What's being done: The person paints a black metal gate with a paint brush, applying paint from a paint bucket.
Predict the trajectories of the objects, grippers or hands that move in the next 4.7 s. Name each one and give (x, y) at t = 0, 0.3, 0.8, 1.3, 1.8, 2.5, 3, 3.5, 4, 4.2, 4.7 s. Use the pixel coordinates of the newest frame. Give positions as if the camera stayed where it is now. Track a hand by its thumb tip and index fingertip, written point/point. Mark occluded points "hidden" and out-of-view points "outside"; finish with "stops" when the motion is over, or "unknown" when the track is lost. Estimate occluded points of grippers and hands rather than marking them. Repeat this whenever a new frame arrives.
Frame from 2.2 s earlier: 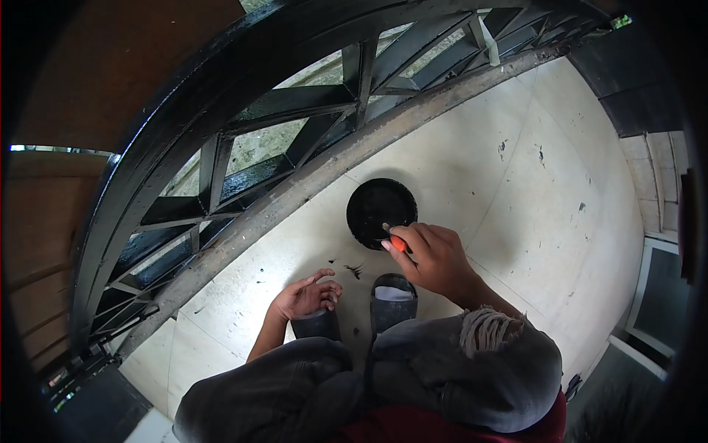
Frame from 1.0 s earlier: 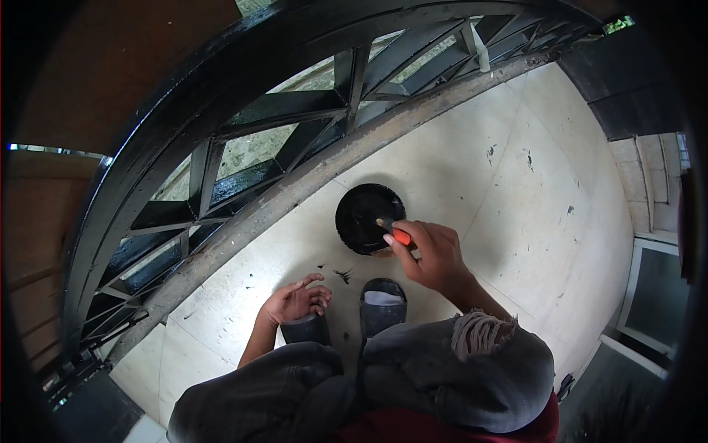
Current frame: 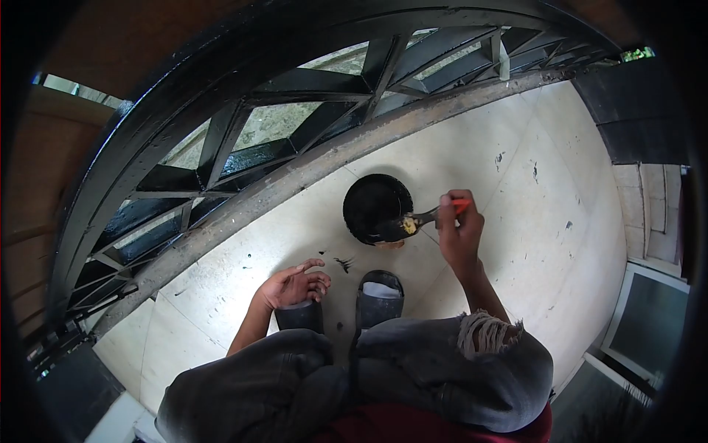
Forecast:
paint brush with orange handle tip: (418, 220) (427, 205) (435, 208) (430, 209) (488, 116) (485, 62) (459, 62) (455, 53) (473, 51) (478, 51) (475, 60)
right hand: (440, 199)/(442, 203) (469, 189)/(451, 190) (460, 198)/(448, 202) (457, 196)/(450, 203) (511, 123)/(516, 113) (484, 55)/(496, 72) (447, 55)/(462, 56) (443, 47)/(457, 48) (472, 44)/(481, 49) (469, 42)/(482, 44) (465, 55)/(479, 56)

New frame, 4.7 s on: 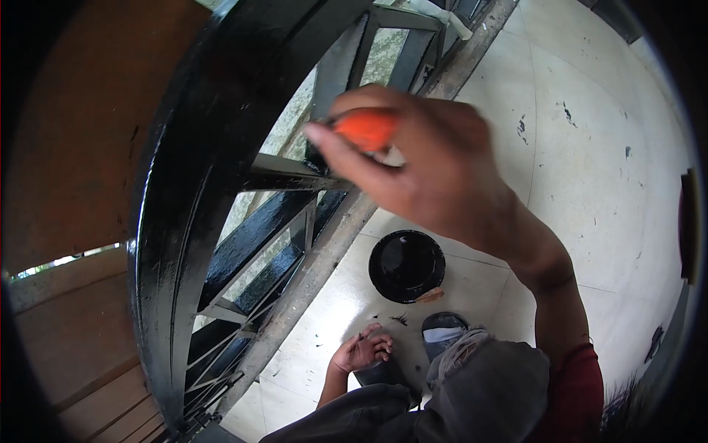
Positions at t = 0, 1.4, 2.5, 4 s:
paint brush with orange handle tip: (341, 135) (329, 136) (353, 175) (357, 187)
left hand: (352, 334)/(379, 326) (356, 340)/(380, 331) (355, 342)/(377, 336) (353, 348)/(374, 340)
right hand: (320, 145)/(344, 120) (317, 142)/(344, 132) (364, 200)/(351, 200) (374, 204)/(362, 211)

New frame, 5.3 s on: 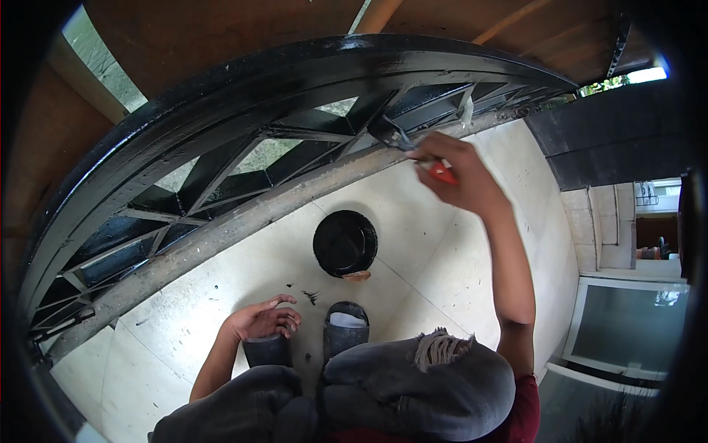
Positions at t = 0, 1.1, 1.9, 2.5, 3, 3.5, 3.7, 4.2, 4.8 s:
paint brush with orange handle tip: (412, 150) (447, 114) (437, 111) (447, 117) (456, 127) (432, 148) (421, 143) (448, 138) (431, 139)
right hand: (422, 172)/(417, 157) (432, 126)/(441, 133) (427, 130)/(437, 130) (439, 133)/(450, 135) (442, 140)/(452, 150) (426, 162)/(437, 152) (421, 156)/(429, 146) (451, 152)/(455, 151) (434, 143)/(442, 158)

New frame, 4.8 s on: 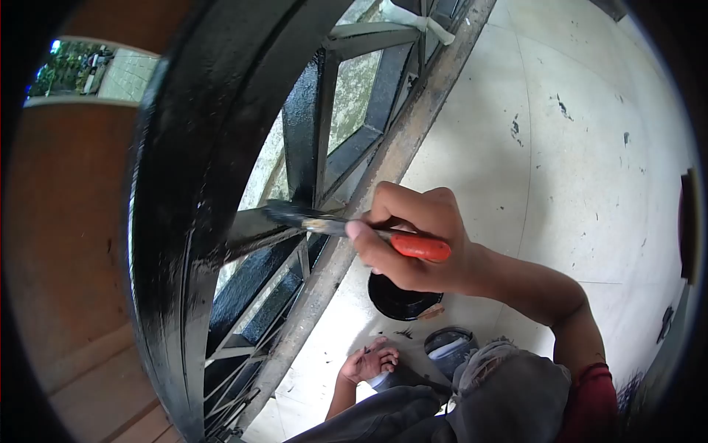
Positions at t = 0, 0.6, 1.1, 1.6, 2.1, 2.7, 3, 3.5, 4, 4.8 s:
paint brush with orange handle tip: (343, 228) (342, 251) (315, 247) (326, 311) (316, 299) (399, 246) (339, 199) (352, 247) (340, 228) (353, 199)
left hand: (360, 348)/(386, 340) (419, 363)/(427, 366) (413, 368)/(409, 378) (410, 348)/(405, 365) (408, 332)/(408, 352) (411, 354)/(399, 342) (407, 352)/(392, 334) (405, 352)/(388, 336) stops
right hand: (352, 229)/(385, 235) (350, 236)/(375, 257) (335, 246)/(353, 256) (366, 336)/(364, 350) (365, 335)/(370, 329) (414, 250)/(440, 254) (343, 197)/(374, 201) (380, 251)/(393, 248) (370, 236)/(375, 227) (368, 211)/(396, 210)

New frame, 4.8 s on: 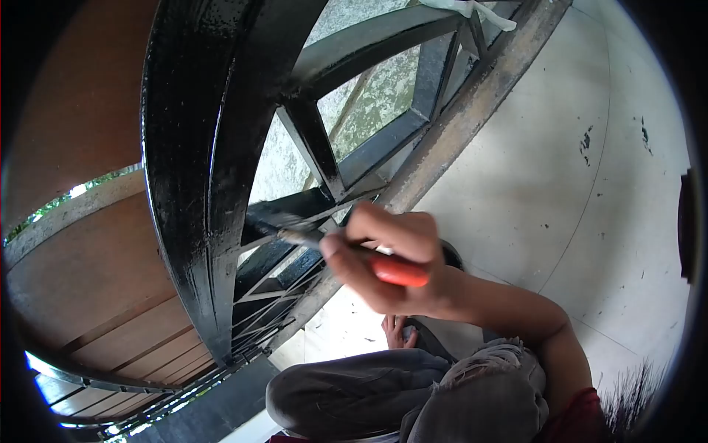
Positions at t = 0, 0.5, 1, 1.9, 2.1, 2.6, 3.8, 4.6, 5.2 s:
paint brush with orange handle tip: (317, 241) (344, 248) (316, 270) (316, 272) (307, 268) (320, 238) (431, 292) (453, 284) (452, 296)
black paint bucket: (442, 264) (442, 264) (442, 264) (442, 264) (442, 264) (442, 264) (442, 264) (454, 248) (462, 239)
left hand: (415, 332)/(409, 311) (416, 329)/(409, 308) (414, 332)/(409, 309) (407, 307)/(391, 293) (404, 306)/(387, 294) (402, 307)/(386, 295) (421, 306)/(396, 284) (445, 280)/(419, 248) (451, 274)/(423, 240)
right hand: (329, 253)/(356, 255) (360, 255)/(372, 265) (319, 270)/(347, 286) (327, 286)/(343, 286) (321, 280)/(302, 266) (341, 255)/(326, 249) (431, 300)/(432, 285) (452, 290)/(456, 277) (453, 299)/(453, 292)

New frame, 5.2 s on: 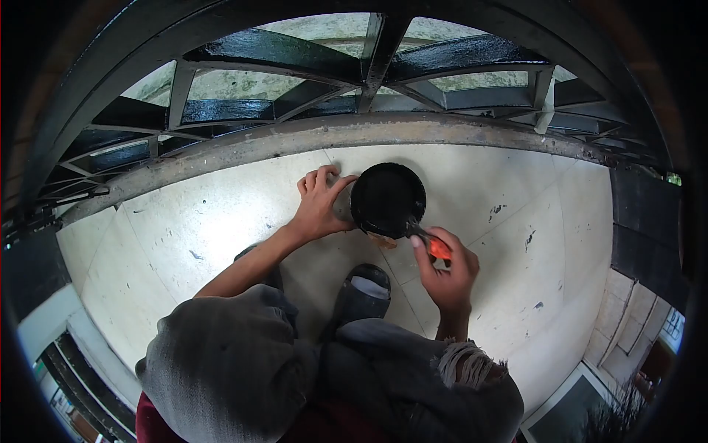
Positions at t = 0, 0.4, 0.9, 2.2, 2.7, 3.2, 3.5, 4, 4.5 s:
paint brush with orange handle tip: (421, 234) (417, 237) (411, 234) (444, 224) (452, 217) (481, 169) (497, 122) (488, 102) (487, 102)
left hand: (354, 225)/(354, 179) (298, 239)/(287, 202) (272, 259)/(263, 230) stops
right hand: (416, 238)/(431, 229) (413, 239)/(425, 232) (401, 234)/(411, 226) (442, 223)/(453, 217) (477, 215)/(477, 212) (515, 177)/(508, 172) (525, 131)/(518, 127) (507, 100)/(496, 102) (503, 98)/(492, 100)

